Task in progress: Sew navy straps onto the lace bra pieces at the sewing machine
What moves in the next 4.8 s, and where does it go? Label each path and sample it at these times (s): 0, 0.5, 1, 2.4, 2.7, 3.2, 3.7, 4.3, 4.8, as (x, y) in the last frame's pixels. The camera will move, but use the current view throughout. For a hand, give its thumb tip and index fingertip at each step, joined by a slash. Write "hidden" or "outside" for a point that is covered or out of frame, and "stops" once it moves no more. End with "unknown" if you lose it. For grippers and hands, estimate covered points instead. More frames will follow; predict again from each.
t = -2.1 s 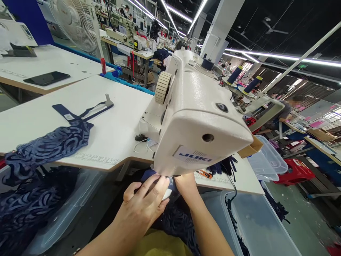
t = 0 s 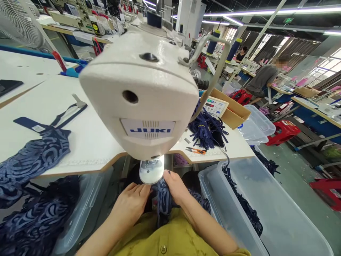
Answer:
navy lace bra piece: (164, 198) (164, 194) (163, 197) (165, 190) stops
left hand: (149, 190)/(154, 187) (155, 192)/(159, 187) (161, 209)/(159, 184) (145, 178)/(156, 167) (145, 178)/(156, 166) (141, 179)/(153, 166) (147, 178)/(156, 166) (146, 189)/(161, 173) (150, 184)/(157, 168)
right hand: (164, 169)/(156, 180) (167, 168)/(161, 179) (154, 196)/(151, 201) (165, 154)/(161, 152) (164, 155)/(162, 155) (162, 155)/(160, 156) (162, 154)/(160, 153) (164, 159)/(164, 158) (165, 156)/(164, 155)

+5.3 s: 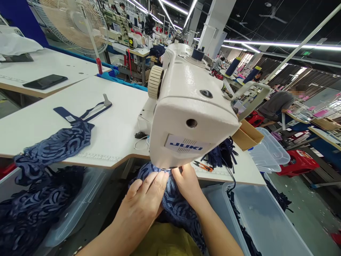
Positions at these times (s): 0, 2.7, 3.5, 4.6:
navy lace bra piece: (172, 199) hidden (165, 207) (163, 204)
navy strap: hidden (202, 182) (182, 173) (186, 165)
right hand: (176, 167)/(174, 166) (204, 177)/(196, 182) (176, 182)/(176, 176) (172, 175)/(173, 173)

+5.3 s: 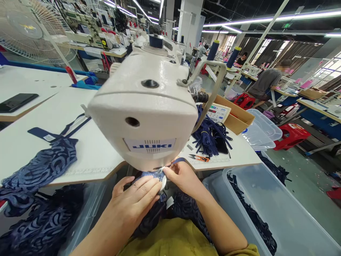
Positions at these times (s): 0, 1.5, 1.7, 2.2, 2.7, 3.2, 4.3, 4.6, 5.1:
navy lace bra piece: (160, 205) (170, 206) (170, 204) (171, 205) (166, 209) (167, 210) (165, 207) (164, 212) (171, 229)
left hand: (156, 194)/(162, 185) (161, 186)/(163, 175) (161, 186)/(163, 175) (161, 186)/(162, 174) (159, 189)/(159, 177) (161, 189)/(163, 178) (155, 187)/(159, 176) (156, 191)/(163, 178) (161, 216)/(160, 222)
right hand: (165, 170)/(166, 169) (162, 159)/(158, 159) (162, 159)/(157, 161) (160, 159)/(154, 159) (159, 158)/(150, 157) (161, 159)/(153, 154) (168, 161)/(166, 170) (162, 189)/(169, 194) (167, 209)/(168, 215)

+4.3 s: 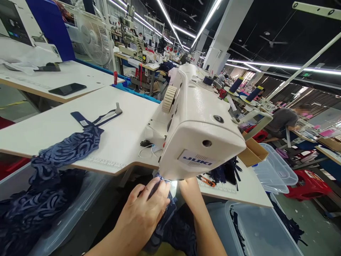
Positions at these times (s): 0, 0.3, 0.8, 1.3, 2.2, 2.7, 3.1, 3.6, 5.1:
navy lace bra piece: (172, 222) (170, 227) (178, 248) (161, 212) (173, 215) (176, 215) (180, 213) (178, 213) (169, 220)
left hand: (167, 197)/(172, 186) (167, 201)/(175, 190) (170, 229)/(166, 236) (154, 200)/(157, 191) (171, 198)/(176, 186) (169, 196)/(173, 186) (173, 198)/(174, 185) (161, 211)/(162, 187) (154, 202)/(173, 192)
right hand: (181, 174)/(176, 182) (172, 201)/(176, 209) (177, 223)/(176, 231) (166, 187)/(170, 193) (180, 179)/(179, 177) (182, 183)/(180, 184) (197, 197)/(201, 203) (203, 193)/(204, 196) (178, 183)/(173, 188)

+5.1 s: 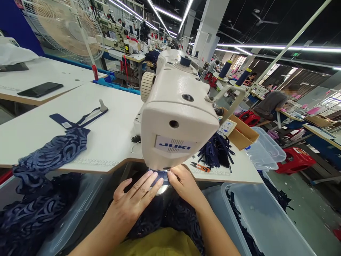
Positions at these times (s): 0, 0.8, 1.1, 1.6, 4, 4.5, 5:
navy lace bra piece: (163, 208) (163, 207) (162, 207) (160, 207) (182, 209) (159, 213) (156, 217)
navy strap: hidden hidden hidden hidden (96, 190) (159, 200) (163, 199)
left hand: (146, 194)/(164, 182) (145, 191)/(163, 178) (145, 191)/(162, 178) (143, 193)/(159, 178) (93, 175)/(94, 176) (158, 198)/(158, 201) (149, 208)/(159, 198)
right hand: (170, 173)/(166, 178) (170, 171)/(166, 177) (170, 170)/(167, 178) (169, 171)/(164, 176) (196, 185)/(194, 183) (167, 200)/(160, 196) (167, 201)/(158, 187)

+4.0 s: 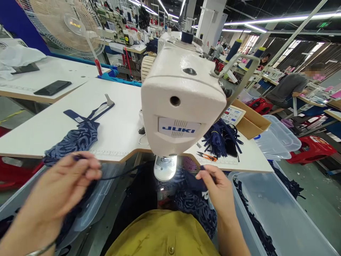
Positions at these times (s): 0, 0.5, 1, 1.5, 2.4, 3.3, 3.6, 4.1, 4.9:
navy lace bra piece: (189, 193) (167, 196) (164, 199) (175, 193) (173, 195) (173, 203) (172, 201) (158, 187) (168, 192)
navy strap: (109, 176) (167, 185) (171, 184) (175, 183) (174, 186) (183, 188) (188, 190) (189, 196) (179, 162)
left hand: (105, 162)/(106, 163) (165, 183)/(165, 185) (158, 192)/(166, 183) (167, 193)/(170, 184) (166, 200)/(168, 190) (171, 199)/(170, 204) (171, 200)/(174, 196) (168, 202)/(173, 194) (160, 181)/(172, 169)
right hand: (202, 172)/(200, 170) (174, 185)/(168, 181) (174, 186)/(165, 173) (183, 178)/(177, 176) (176, 191)/(172, 190) (175, 193)/(176, 190) (178, 192)/(178, 193) (177, 195)/(179, 199) (173, 169)/(171, 164)

